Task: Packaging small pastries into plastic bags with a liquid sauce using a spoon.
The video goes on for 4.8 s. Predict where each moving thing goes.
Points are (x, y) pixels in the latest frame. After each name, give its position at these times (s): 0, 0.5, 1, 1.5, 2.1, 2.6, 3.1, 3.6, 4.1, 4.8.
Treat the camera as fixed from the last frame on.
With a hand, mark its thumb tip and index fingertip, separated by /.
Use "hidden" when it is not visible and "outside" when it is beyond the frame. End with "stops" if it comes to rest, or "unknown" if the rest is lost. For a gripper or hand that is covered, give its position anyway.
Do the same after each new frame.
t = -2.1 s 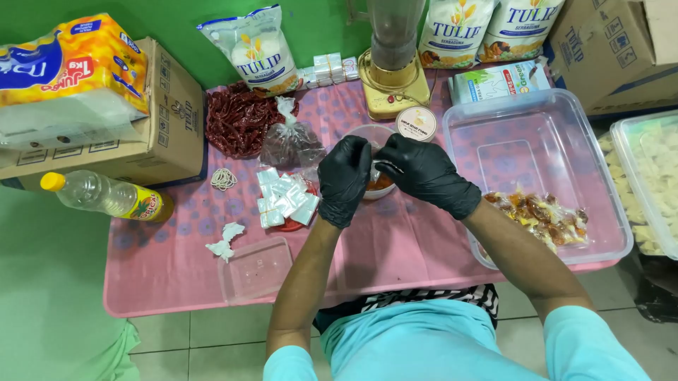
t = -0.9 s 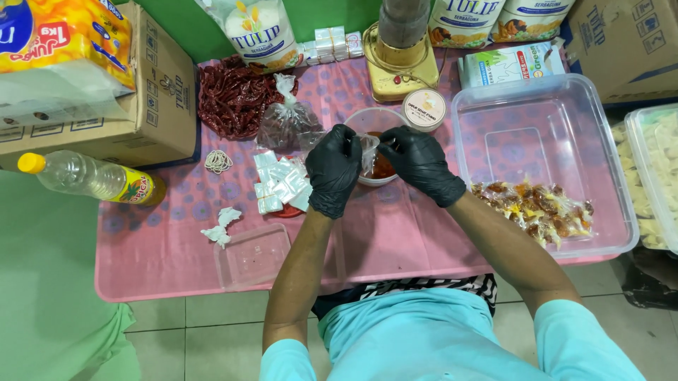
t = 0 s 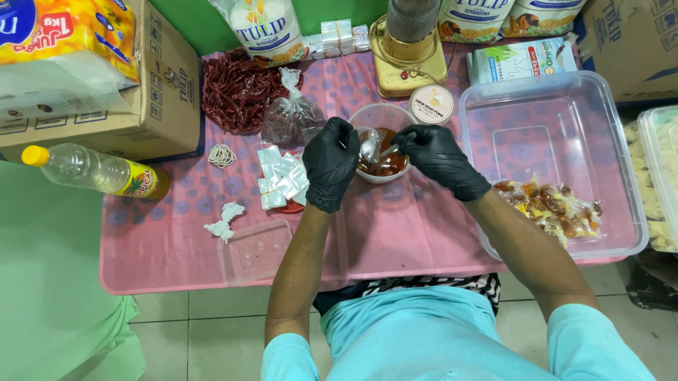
small clear plastic bag: (368, 146) (360, 134) (358, 136) (367, 149) (377, 154) (380, 156) (378, 153) (365, 145) (365, 144) (352, 134)
metal spoon: (391, 149) (408, 146) (415, 144) (429, 131) (424, 127) (412, 138) (408, 145) (407, 139) (386, 155) (406, 148)
left hand: (353, 132)/(351, 134) (339, 123)/(338, 124) (339, 124)/(337, 126) (350, 130)/(350, 131) (367, 139)/(363, 138) (369, 137)/(365, 138) (363, 133)/(360, 136) (347, 131)/(345, 134) (345, 131)/(344, 134) (335, 123)/(331, 124)
right hand: (398, 139)/(396, 139) (431, 129)/(427, 134) (447, 130)/(443, 134) (470, 116)/(463, 117) (458, 111)/(451, 112) (432, 131)/(427, 129) (431, 147)/(423, 144) (423, 132)/(419, 129) (391, 148)/(390, 146) (433, 132)/(427, 139)

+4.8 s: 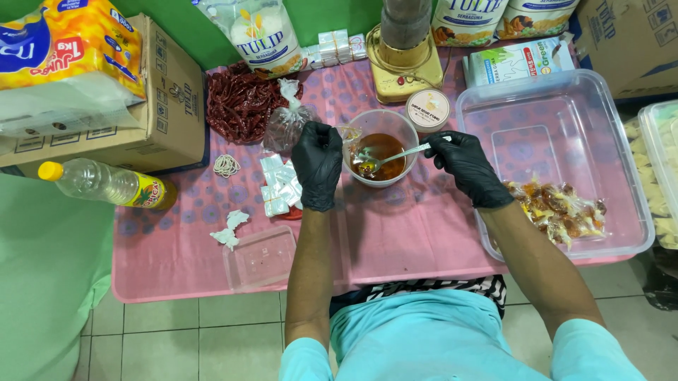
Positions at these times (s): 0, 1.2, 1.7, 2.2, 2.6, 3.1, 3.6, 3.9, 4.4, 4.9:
small clear plastic bag: (351, 142) (382, 159) (375, 152) (367, 146) (373, 144) (377, 141) (377, 123) (377, 131) (378, 139) (384, 133)
metal spoon: (404, 153) (422, 130) (402, 150) (415, 143) (389, 167) stops
left hand: (333, 131)/(330, 132) (366, 140)/(364, 141) (360, 137)/(357, 139) (351, 134)/(350, 135) (359, 132)/(357, 132) (362, 128)/(360, 128) (384, 142)/(366, 108) (381, 131)/(378, 120) (383, 141)/(377, 133) (373, 127)/(372, 117)
right hand: (429, 137)/(424, 144) (450, 113)/(445, 115) (422, 155)/(415, 152) (439, 131)/(435, 129) (423, 122)/(415, 119) (385, 130)/(380, 135) (383, 112)/(383, 116) (381, 113)/(384, 123) (369, 121)/(369, 119) (380, 102)/(381, 105)

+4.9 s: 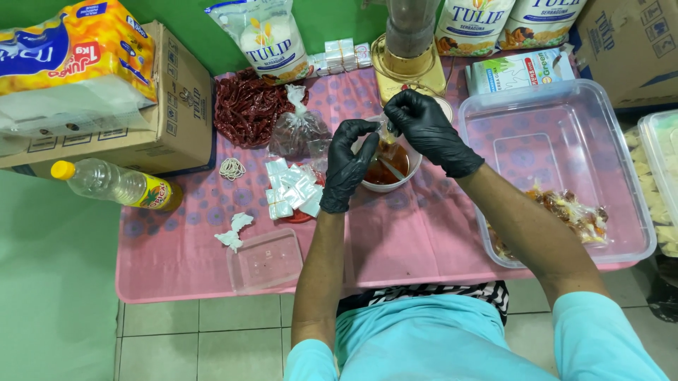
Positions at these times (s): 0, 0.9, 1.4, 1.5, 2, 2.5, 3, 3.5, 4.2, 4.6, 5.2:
small clear plastic bag: (388, 138) (386, 141) (387, 149) (385, 149) (378, 149) (375, 143) (380, 139) (386, 133) (381, 128) stops
left hand: (377, 132)/(376, 122) (377, 143)/(377, 139) (374, 137)/(367, 136) (369, 134)/(365, 136) (365, 137)/(361, 138) (370, 136)/(365, 138) (368, 135)/(364, 137) (383, 140)/(390, 133) (375, 135)/(386, 141) (376, 133)/(388, 141) (378, 134)/(391, 139)
right hand: (384, 107)/(385, 111) (381, 122)/(383, 114) (378, 125)/(381, 119) (378, 125)/(380, 116) (384, 132)/(382, 120) (376, 133)/(377, 118) (371, 153)/(361, 113) (375, 140)/(378, 127) (377, 126)/(375, 109) (371, 137)/(365, 110) (385, 115)/(382, 105)

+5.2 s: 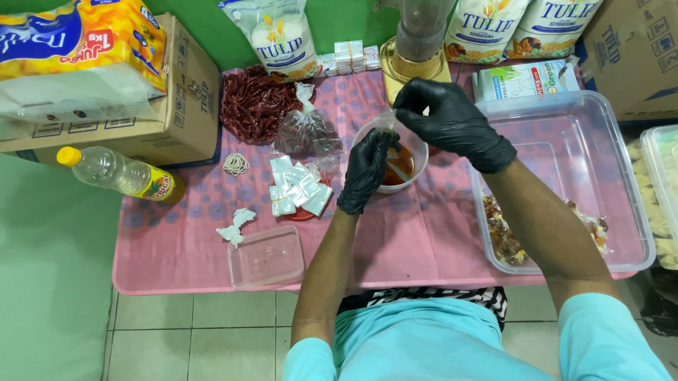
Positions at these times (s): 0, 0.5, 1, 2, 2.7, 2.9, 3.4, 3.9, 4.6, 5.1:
small clear plastic bag: (388, 125) (392, 125) (391, 126) (399, 137) (397, 131) stops
left hand: (387, 133)/(400, 139) (390, 134)/(403, 138) (398, 136)/(386, 105) (388, 136)/(404, 129) (403, 158)/(405, 140) (398, 141)/(395, 129) (391, 137)/(399, 129) (400, 138)/(401, 141) (399, 130)/(401, 124) (390, 134)/(403, 142)
right hand: (396, 114)/(394, 105) (398, 90)/(397, 75) (393, 112)/(389, 105) (387, 127)/(382, 121) (394, 117)/(392, 111) (399, 127)/(386, 103) (390, 128)/(389, 130) (394, 126)/(392, 117) (391, 123)/(386, 112) (388, 119)/(385, 112)

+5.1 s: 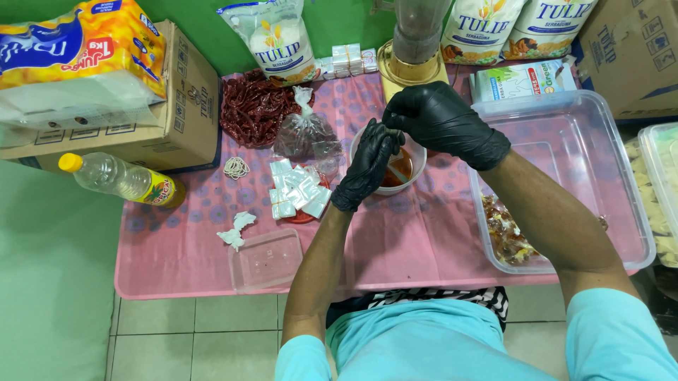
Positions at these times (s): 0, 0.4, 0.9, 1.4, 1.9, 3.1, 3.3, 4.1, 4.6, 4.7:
small clear plastic bag: (393, 134) (394, 134) (392, 143) (395, 130) (394, 140) (398, 138) (397, 135) (395, 140) (404, 150) (408, 137)
left hand: (388, 137)/(401, 144) (394, 142)/(407, 137) (384, 145)/(401, 141) (387, 137)/(398, 140) (395, 140)/(393, 137) (393, 139)/(395, 138) (392, 135)/(393, 135) (397, 145)/(393, 138) (401, 131)/(397, 125) (396, 124)/(394, 119)
right hand: (386, 122)/(382, 115) (389, 121)/(386, 115) (393, 144)/(384, 137) (390, 138)/(383, 111) (398, 131)/(399, 132) (409, 131)/(405, 127) (412, 132)/(403, 132) (405, 131)/(396, 130) (397, 111)/(393, 108) (395, 109)/(390, 106)

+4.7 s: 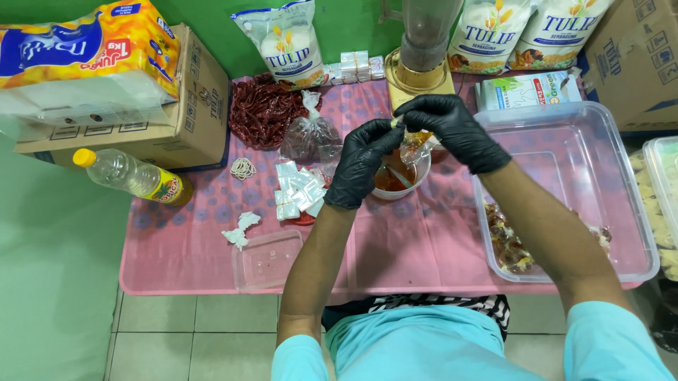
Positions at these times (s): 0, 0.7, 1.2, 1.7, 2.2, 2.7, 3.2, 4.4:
small clear plastic bag: (414, 143) (407, 135) (397, 128) (391, 132) (393, 131) (396, 147) (388, 145) (391, 149)
left hand: (404, 129)/(401, 124) (397, 130)/(389, 125) (394, 128)/(384, 125) (393, 125)/(384, 125) (395, 130)/(389, 129) (398, 150)/(398, 144) (395, 147)/(390, 144) (396, 147)/(391, 142)
right hand: (402, 114)/(398, 111) (377, 148)/(394, 135) (390, 140)/(390, 145) (392, 142)/(394, 139) (395, 139)/(400, 138) (401, 147)/(407, 148) (402, 139)/(400, 133) (390, 150)/(396, 146)

